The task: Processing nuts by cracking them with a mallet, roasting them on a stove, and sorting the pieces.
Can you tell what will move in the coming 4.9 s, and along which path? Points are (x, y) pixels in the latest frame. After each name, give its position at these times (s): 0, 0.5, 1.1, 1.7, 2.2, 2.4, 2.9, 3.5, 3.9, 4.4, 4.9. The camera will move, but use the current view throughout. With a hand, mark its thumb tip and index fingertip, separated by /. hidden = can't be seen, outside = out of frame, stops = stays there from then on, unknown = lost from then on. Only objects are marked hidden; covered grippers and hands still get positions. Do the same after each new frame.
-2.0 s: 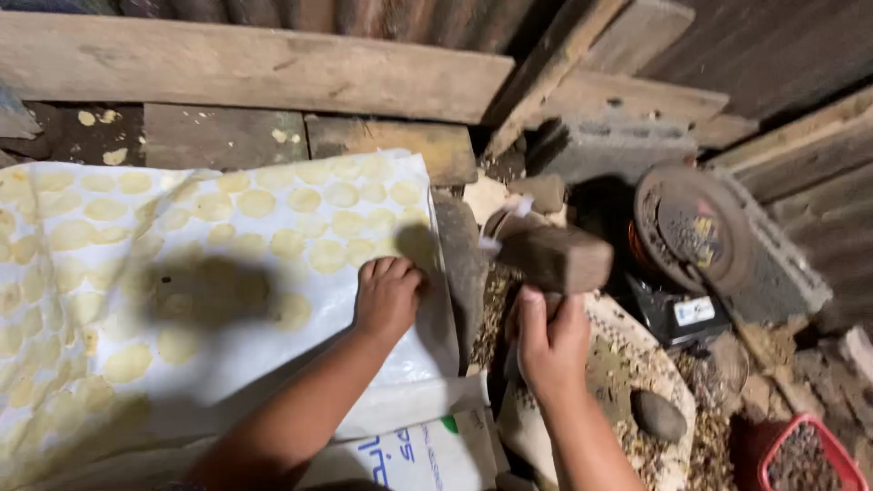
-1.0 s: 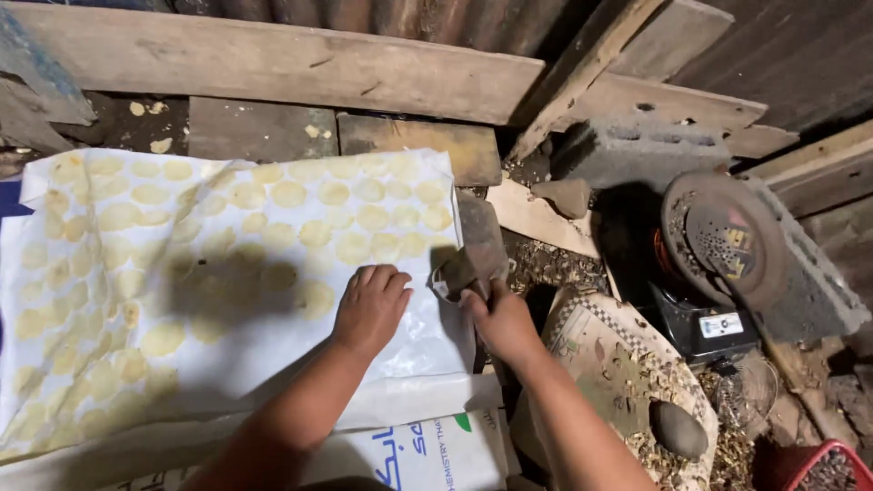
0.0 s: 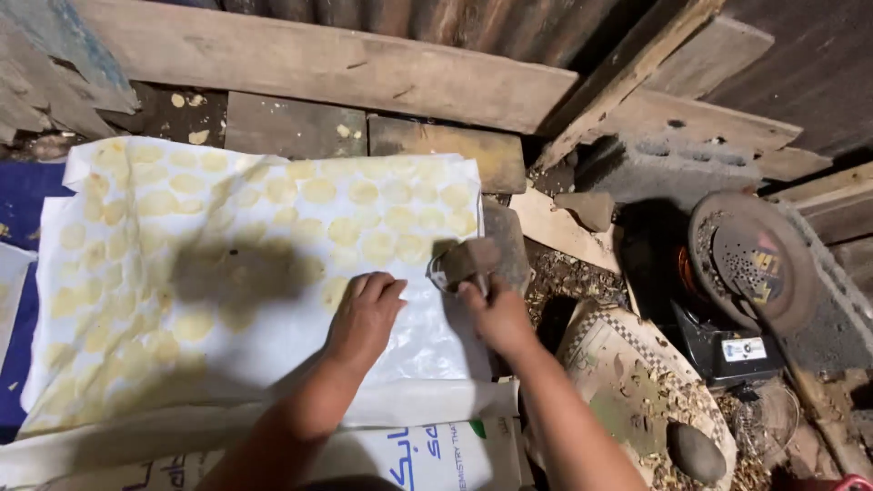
mallet with wooden handle: (468, 266) (508, 239) (459, 260) (471, 234) (497, 219) (431, 274) (426, 261) (467, 278) (425, 272) (438, 231) (447, 229)
left hand: (407, 301)/(405, 284) (424, 272)/(425, 256) (389, 279)/(392, 268) (370, 271)/(368, 262) (411, 264)/(406, 262) (374, 279)/(371, 271) (363, 295)/(361, 279) (385, 280)/(395, 271) (376, 307)/(354, 255) (317, 270)/(311, 260) (369, 269)/(367, 258)
right hand: (455, 290)/(475, 289) (493, 272)/(507, 276) (451, 281)/(471, 274) (459, 258)/(484, 261) (478, 255)/(498, 255) (422, 298)/(449, 293) (416, 284)/(443, 281) (460, 307)/(475, 302) (419, 294)/(444, 289) (422, 263)/(457, 252) (429, 268)/(458, 279)

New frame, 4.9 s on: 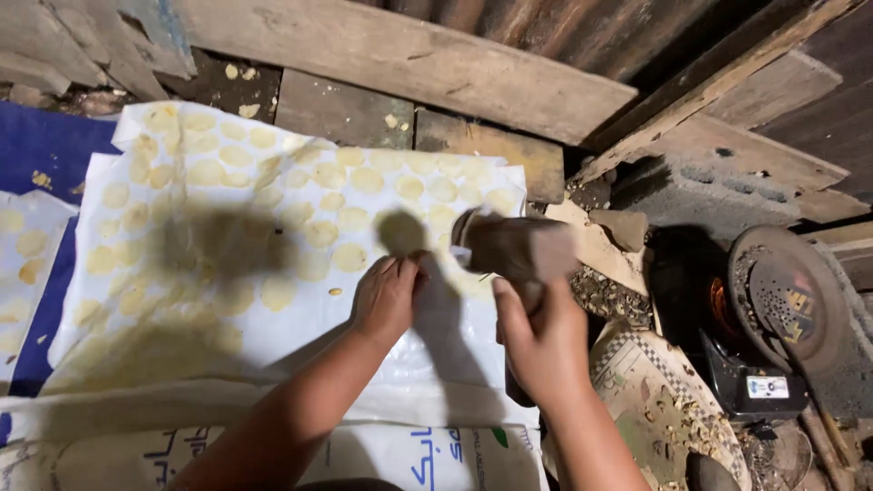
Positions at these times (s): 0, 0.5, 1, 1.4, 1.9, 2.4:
mallet with wooden handle: (516, 254) (444, 277) (533, 260) (443, 271) (443, 259) (462, 324)
left hand: (414, 279)/(414, 268) (350, 293)/(354, 281) (414, 279)/(416, 254) (370, 294)/(349, 263) (371, 292)/(348, 263) (370, 295)/(334, 255)
right hand: (494, 291)/(519, 304) (434, 302)/(461, 290) (500, 289)/(493, 289) (434, 299)/(460, 291) (432, 289)/(458, 281) (456, 351)/(478, 344)

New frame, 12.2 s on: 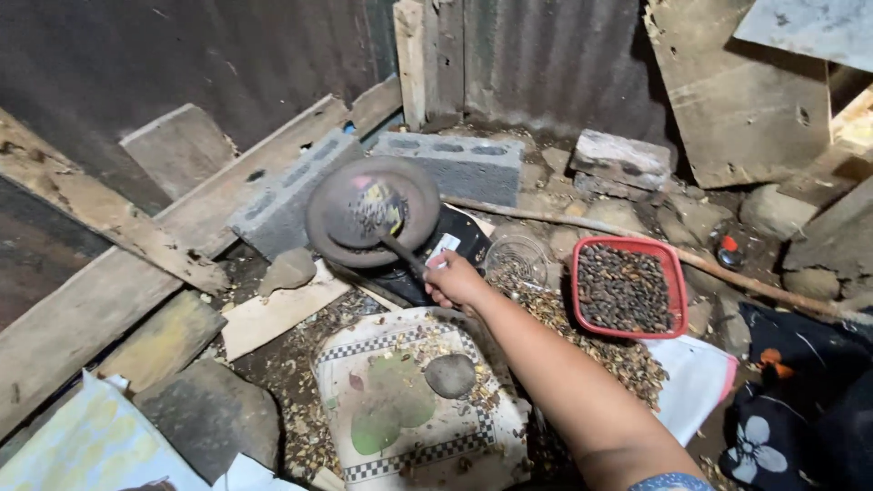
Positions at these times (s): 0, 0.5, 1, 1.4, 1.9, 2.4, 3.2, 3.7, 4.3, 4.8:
perforated metal skimmer: (389, 240) (387, 242) (403, 247) (402, 248) (411, 281) (381, 227) stops
smooth round stone: (450, 375) (450, 375) (450, 375) (450, 375) (450, 375) (444, 370) (415, 392) (390, 396) (403, 385) (390, 385)
right hand: (428, 275)/(432, 267) (427, 277)/(433, 268) (437, 280)/(439, 272) (465, 296)/(462, 282) (494, 336)/(485, 309) (444, 400)/(424, 363) (408, 411)/(404, 376) (390, 418)/(375, 387) (403, 412)/(392, 382) (392, 403)/(381, 375)

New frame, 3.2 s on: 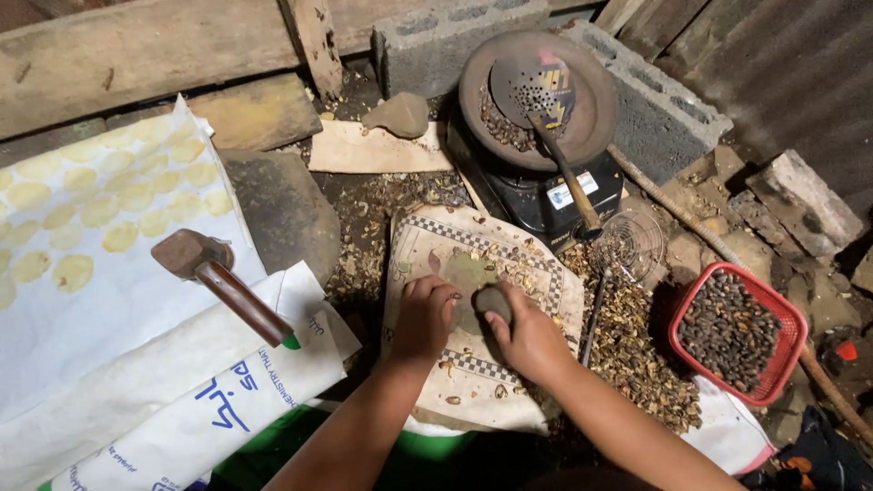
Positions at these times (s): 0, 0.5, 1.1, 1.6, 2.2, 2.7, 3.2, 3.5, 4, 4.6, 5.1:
smooth round stone: (491, 303) (470, 293) (487, 291) (474, 284) (461, 286) (464, 280) (451, 286) (461, 276) (437, 282) (480, 258) (492, 255)
left hand: (453, 301)/(457, 294) (451, 303)/(448, 290) (465, 302)/(455, 291) (438, 299)/(440, 290) (439, 297)/(440, 286) (435, 292)/(435, 285) (431, 294)/(432, 287) (428, 291)/(429, 287) (430, 299)/(420, 270) (429, 311)/(432, 281) (444, 334)/(455, 320)
right hand: (489, 317)/(497, 284) (472, 314)/(470, 278) (487, 315)/(485, 283) (479, 301)/(477, 270) (467, 306)/(461, 271) (468, 301)/(469, 270) (454, 305)/(449, 270) (465, 295)/(466, 265) (443, 301)/(437, 270) (495, 277)/(469, 250) (495, 322)/(497, 321)

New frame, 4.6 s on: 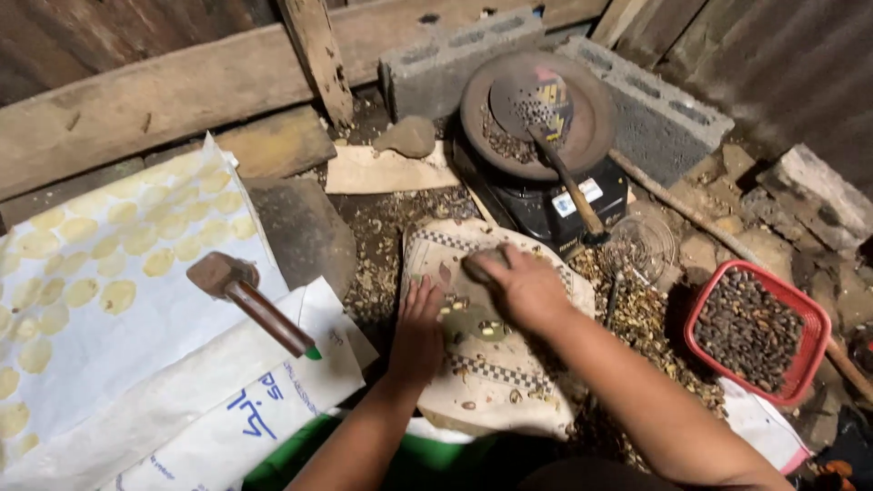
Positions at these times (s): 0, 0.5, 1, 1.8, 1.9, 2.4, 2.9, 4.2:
left hand: (439, 318)/(440, 289) (455, 340)/(465, 326) (491, 347)/(491, 342) (445, 327)/(443, 320) (469, 338)/(466, 321) (427, 311)/(435, 309) (456, 331)/(457, 318) (442, 308)/(447, 299)
right hand: (500, 282)/(474, 257) (505, 327)/(507, 326) (488, 333)/(494, 354) (488, 320)/(490, 316) (477, 324)/(479, 329) (472, 325)/(472, 324) (477, 322)/(470, 319) (478, 320)/(477, 312)

